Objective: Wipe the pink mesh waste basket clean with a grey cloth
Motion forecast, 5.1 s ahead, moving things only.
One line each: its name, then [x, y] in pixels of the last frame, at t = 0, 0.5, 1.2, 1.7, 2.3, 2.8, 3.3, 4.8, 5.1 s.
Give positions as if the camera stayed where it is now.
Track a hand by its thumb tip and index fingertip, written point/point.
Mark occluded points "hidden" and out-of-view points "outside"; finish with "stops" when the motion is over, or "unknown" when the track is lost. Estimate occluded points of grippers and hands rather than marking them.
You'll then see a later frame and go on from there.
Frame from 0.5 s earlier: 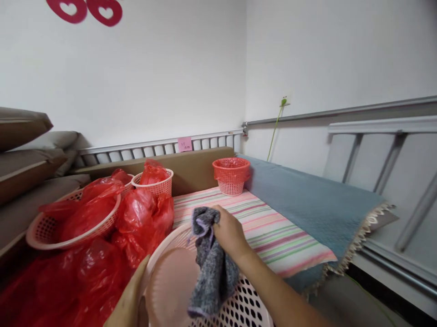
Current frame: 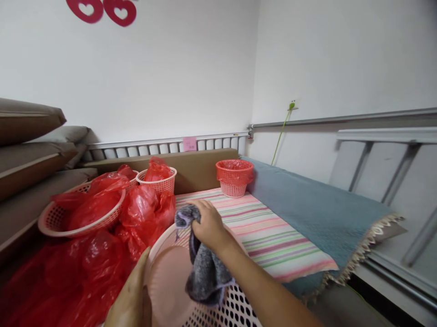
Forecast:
pink mesh waste basket: [195, 282] [194, 285] [192, 280] [172, 295] [153, 300] [152, 300] hidden [152, 293] [146, 301]
grey cloth: [206, 259] [194, 253] [207, 256] [193, 266] [190, 271] [185, 262] [183, 253] [185, 262] [178, 253]
left hand: [143, 290]/[153, 257] [146, 280]/[153, 251] [138, 275]/[142, 249] [130, 261]/[142, 237] [136, 237]/[143, 222] [132, 250]/[138, 232] unknown
right hand: [195, 219]/[186, 204] [169, 213]/[167, 212] [203, 226]/[208, 223] [181, 233]/[186, 228] [192, 234]/[198, 234] [180, 234]/[184, 230] [181, 221]/[186, 217] [195, 233]/[200, 235] [181, 226]/[186, 224]

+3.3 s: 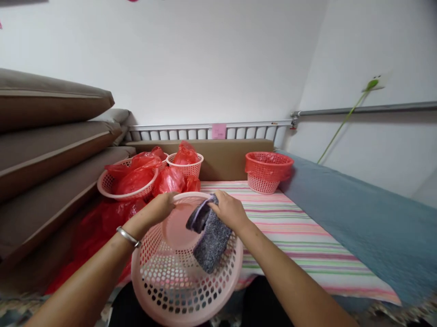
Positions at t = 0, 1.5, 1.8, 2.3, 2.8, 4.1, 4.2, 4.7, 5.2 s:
pink mesh waste basket: hidden [181, 259] [178, 264] [176, 263] [170, 268] [187, 270] [189, 270] [192, 265] [187, 260]
grey cloth: [210, 233] [211, 242] [206, 232] [206, 243] [202, 235] [216, 229] [213, 232] [215, 236] [217, 257]
right hand: [210, 205]/[215, 201] [223, 218]/[227, 221] [210, 209]/[215, 208] [218, 220]/[223, 223] [207, 214]/[212, 213] [215, 205]/[221, 202] [211, 209]/[216, 205] [222, 210]/[227, 208] [231, 234]/[234, 236]

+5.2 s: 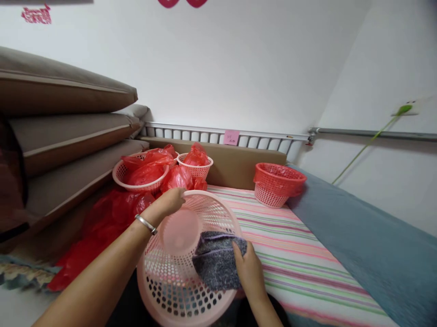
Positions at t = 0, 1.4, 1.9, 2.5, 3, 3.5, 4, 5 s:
pink mesh waste basket: [190, 257] [190, 256] [188, 259] [193, 267] [182, 273] [187, 261] [189, 258] [225, 221]
grey cloth: [218, 260] [219, 245] [216, 269] [215, 290] [218, 259] [212, 274] [215, 259] [265, 278]
left hand: [186, 200]/[187, 201] [185, 196]/[180, 197] [180, 199]/[177, 200] [184, 203]/[183, 203] [187, 210]/[192, 209] [190, 201]/[187, 201] [185, 209]/[193, 205] [213, 234]/[242, 223]
right hand: [236, 240]/[237, 243] [232, 224]/[237, 227] [233, 255]/[237, 253] [228, 286]/[223, 283] [231, 244]/[235, 239] [226, 268]/[227, 265] [231, 243]/[236, 241] [256, 234]/[262, 242]

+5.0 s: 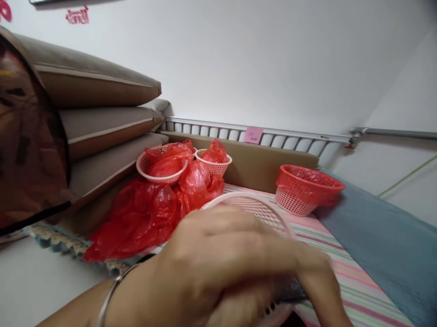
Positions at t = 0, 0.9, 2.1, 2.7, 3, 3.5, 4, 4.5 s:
pink mesh waste basket: [246, 223] [213, 252] [222, 266] [219, 254] [219, 261] [219, 261] [216, 269] hidden
grey cloth: [292, 291] [239, 237] [254, 273] [247, 249] [248, 277] [250, 269] [236, 236] [240, 283]
left hand: [264, 242]/[306, 236] [223, 198]/[224, 201] [219, 202]/[221, 200] [213, 191]/[209, 192] [213, 198]/[212, 199] [222, 205]/[225, 207] [214, 206]/[216, 207] unknown
right hand: [282, 242]/[289, 252] [246, 212]/[253, 213] [274, 251]/[279, 255] [262, 232]/[269, 236] [269, 267]/[274, 270] [274, 252]/[271, 252] [245, 207]/[245, 204] [268, 274]/[269, 280]

